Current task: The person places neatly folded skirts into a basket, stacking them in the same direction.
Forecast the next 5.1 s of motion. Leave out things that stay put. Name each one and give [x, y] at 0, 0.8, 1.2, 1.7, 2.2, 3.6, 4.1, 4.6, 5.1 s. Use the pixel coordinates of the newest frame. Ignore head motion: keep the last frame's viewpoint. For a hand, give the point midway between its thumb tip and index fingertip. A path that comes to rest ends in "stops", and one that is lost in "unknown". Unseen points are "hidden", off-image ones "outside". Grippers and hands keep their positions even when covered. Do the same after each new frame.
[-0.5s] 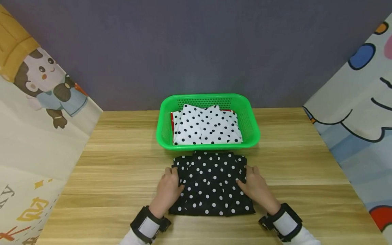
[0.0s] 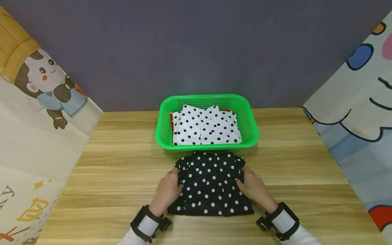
folded black polka-dot skirt: [210, 185] [210, 188] [211, 184] [211, 172] [209, 165] [208, 124] [207, 116] [206, 117] [205, 122]
left hand: [181, 180] [179, 188] [178, 186] [178, 175] [176, 169] [177, 122] [179, 111] [179, 112] [180, 116]
right hand: [243, 176] [244, 178] [247, 176] [247, 164] [247, 155] [242, 113] [240, 104] [235, 105] [232, 108]

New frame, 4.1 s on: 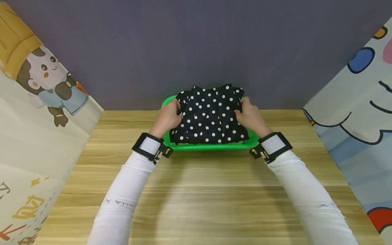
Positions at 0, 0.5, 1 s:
right hand: [242, 105] [237, 105] [234, 109]

